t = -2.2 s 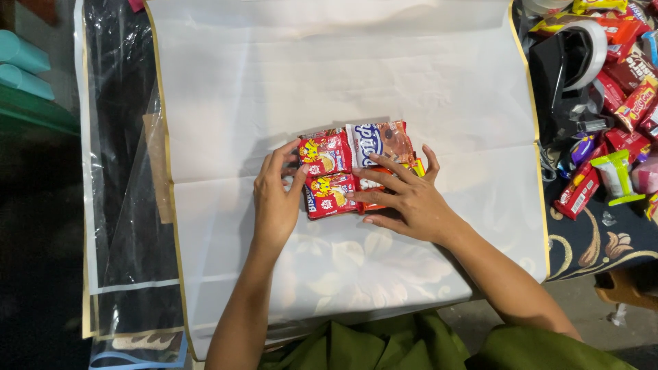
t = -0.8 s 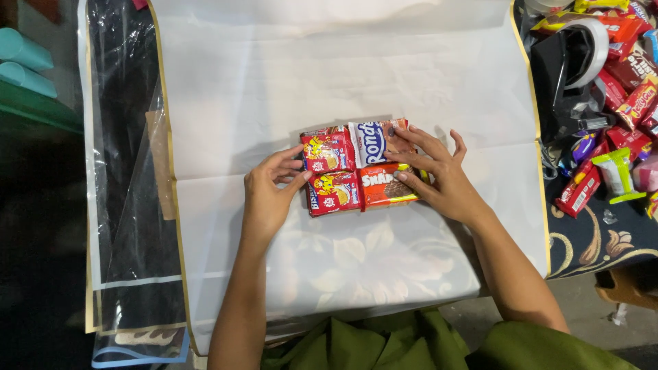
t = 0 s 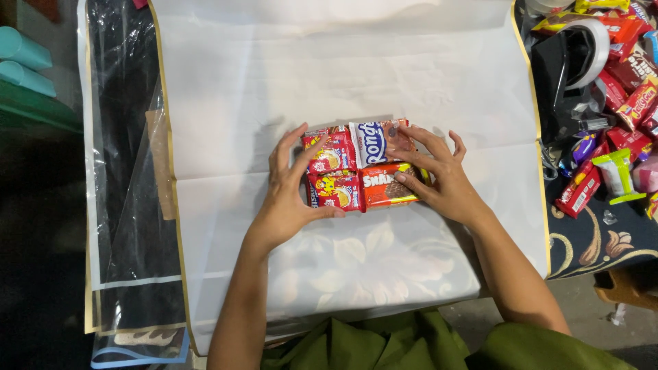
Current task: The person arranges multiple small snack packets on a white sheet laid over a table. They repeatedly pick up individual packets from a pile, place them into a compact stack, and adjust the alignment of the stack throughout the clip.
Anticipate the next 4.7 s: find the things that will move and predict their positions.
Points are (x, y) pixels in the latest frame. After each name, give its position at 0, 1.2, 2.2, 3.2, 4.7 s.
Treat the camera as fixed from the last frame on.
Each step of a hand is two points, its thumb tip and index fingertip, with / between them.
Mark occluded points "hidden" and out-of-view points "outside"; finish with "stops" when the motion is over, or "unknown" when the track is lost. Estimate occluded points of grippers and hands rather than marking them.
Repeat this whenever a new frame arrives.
white and brown Ronde packet: (380, 142) (381, 141) (381, 141) (390, 143) (384, 185)
left hand: (349, 213)/(325, 136) (375, 210)/(368, 164) (367, 194)/(378, 163) (368, 195)/(379, 174) (344, 181)/(345, 180)
right hand: (396, 179)/(389, 157) (389, 206)/(386, 156) (401, 169)/(399, 127) (405, 159)/(414, 135) (410, 183)/(419, 181)

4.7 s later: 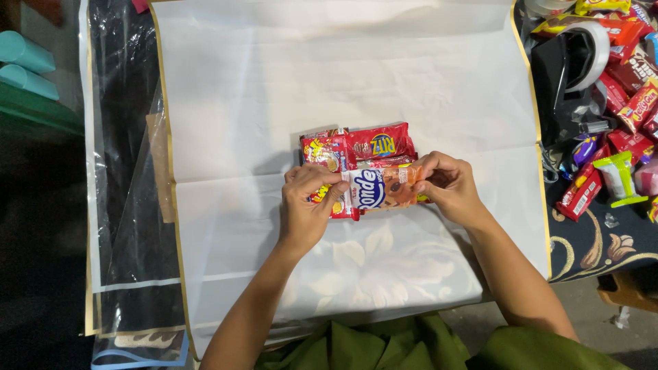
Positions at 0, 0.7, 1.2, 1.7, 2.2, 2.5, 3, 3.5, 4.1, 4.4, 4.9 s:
white and brown Ronde packet: (385, 187) (384, 186) (387, 192) (388, 176) (429, 128) (411, 136) (399, 141) (386, 147) stops
orange Snaps packet: (419, 195) (419, 195) (419, 195) (419, 195) (419, 195) (419, 195) (419, 195) (392, 189) (388, 191) (387, 189) (383, 187)
left hand: (344, 183)/(345, 182) (352, 195)/(358, 209) (341, 184)/(352, 184) (354, 187)/(349, 190) (320, 170)/(323, 156) (344, 183)/(336, 151) (348, 213)/(330, 147) (353, 210)/(332, 148) (341, 222)/(334, 160) (338, 220)/(333, 162) (325, 184)/(317, 146)
right hand: (410, 184)/(419, 183) (417, 176)/(429, 179) (405, 184)/(410, 176) (419, 169)/(423, 174) (458, 132)/(457, 139) (441, 134)/(439, 138) (422, 143)/(424, 123) (407, 161)/(406, 139) (388, 221)/(384, 181) (384, 210)/(385, 180) (380, 199)/(383, 177)

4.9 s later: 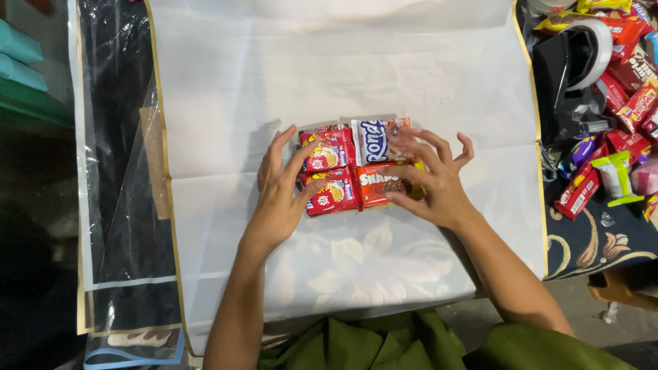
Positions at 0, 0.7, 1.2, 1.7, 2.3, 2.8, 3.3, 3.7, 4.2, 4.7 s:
left hand: (326, 180)/(318, 141) (303, 164)/(298, 137) (307, 162)/(304, 136) (320, 200)/(317, 154) (322, 198)/(329, 161) (326, 194)/(332, 163) (331, 184)/(336, 150) stops
right hand: (381, 195)/(384, 173) (344, 223)/(327, 208) (347, 219)/(331, 206) (346, 219)/(330, 208) (348, 219)/(331, 204) (349, 218)/(337, 195) (349, 217)/(338, 191) (350, 217)/(340, 192) (350, 218)/(346, 193) (385, 183)/(377, 157)

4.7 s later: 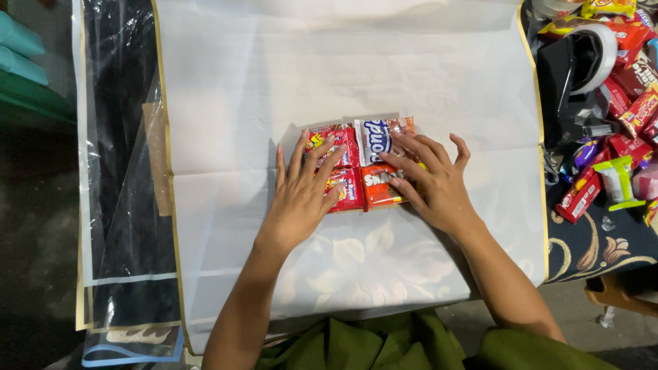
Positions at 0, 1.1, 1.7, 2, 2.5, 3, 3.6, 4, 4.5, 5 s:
white and brown Ronde packet: (386, 140) (384, 140) (384, 140) (384, 140) (384, 141) (393, 151) stops
orange Snaps packet: (396, 184) (394, 186) (395, 186) (396, 186) (396, 186) (403, 198) stops
red Biskuat packet: (331, 147) (330, 147) (332, 146) (332, 146) (332, 147) (338, 145) (344, 161) stops
red Biskuat packet: (337, 190) (335, 190) (336, 190) (336, 189) (336, 190) (342, 189) (344, 204) stops
left hand: (340, 184)/(344, 148) (341, 184)/(344, 144) (342, 183)/(340, 145) (340, 180)/(342, 151) (339, 178)/(343, 150) (357, 186)/(352, 143) (539, 221)/(551, 191) (589, 205)/(613, 176) (583, 209)/(594, 190) (565, 211)/(599, 182)
right hand: (391, 182)/(383, 155) (382, 186)/(374, 149) (383, 186)/(375, 151) (384, 185)/(377, 152) (385, 187)/(375, 153) (429, 164)/(419, 128) (601, 190)/(608, 181) (588, 205)/(600, 201) (580, 209)/(613, 187) (642, 215)/(636, 203)

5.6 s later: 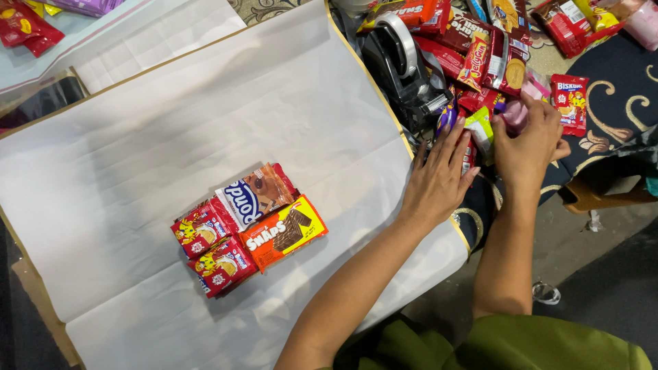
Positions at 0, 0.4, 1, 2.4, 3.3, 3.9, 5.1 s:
red and cream JellyGum packet: (474, 62) (474, 62) (474, 62) (557, 51) (456, 128) (441, 144) (423, 143)
pink snack packet: (522, 105) (523, 102) (568, 95) (520, 89) stops
dark red round-biscuit packet: (507, 63) (507, 63) (507, 63) (580, 56) (484, 99) (524, 35) (479, 57)
left hand: (478, 168)/(467, 131) (475, 169)/(468, 132) (479, 169)/(469, 131) (476, 169)/(461, 126) (442, 146)/(434, 144) (447, 152)/(415, 141) (432, 140)/(421, 147)
right hand: (497, 120)/(521, 95) (503, 113)/(531, 95) (586, 131)/(580, 124) (591, 66)/(598, 58) (480, 101)/(487, 83) (521, 58)/(540, 51) (499, 87)/(506, 90)

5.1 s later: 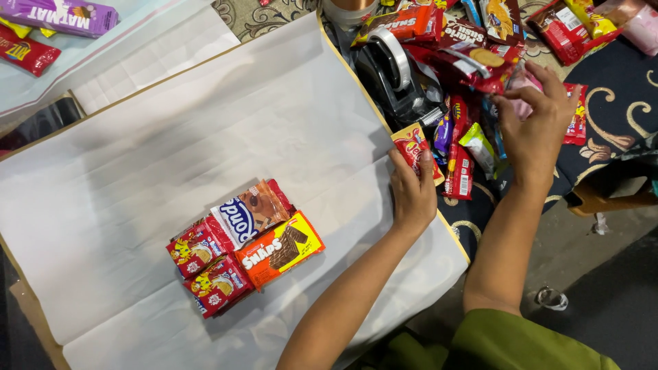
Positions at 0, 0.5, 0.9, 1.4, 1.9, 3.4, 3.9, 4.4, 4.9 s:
red and cream JellyGum packet: (417, 154) (421, 149) (436, 148) (246, 237) (198, 261) (201, 265) (197, 268) stops
purple and yellow JellyGum packet: hidden (499, 107) (488, 100) (425, 107) (223, 242) (235, 244) (221, 255) stops
dark red round-biscuit packet: (473, 66) (461, 60) stops
left hand: (426, 152)/(416, 158) (419, 152)/(417, 158) (434, 153)/(413, 135) (241, 248)/(226, 220) (206, 272)/(176, 245) (220, 277)/(196, 244) (213, 276)/(191, 245) (224, 281)/(199, 244) (228, 281)/(207, 246)
right hand: (494, 96)/(501, 99) (538, 74)/(524, 73) (526, 71)/(527, 58) (430, 70)/(426, 66) (228, 247)/(210, 206) (245, 271)/(228, 208) (233, 276)/(207, 223) (235, 277)/(205, 246) (279, 259)/(263, 219)

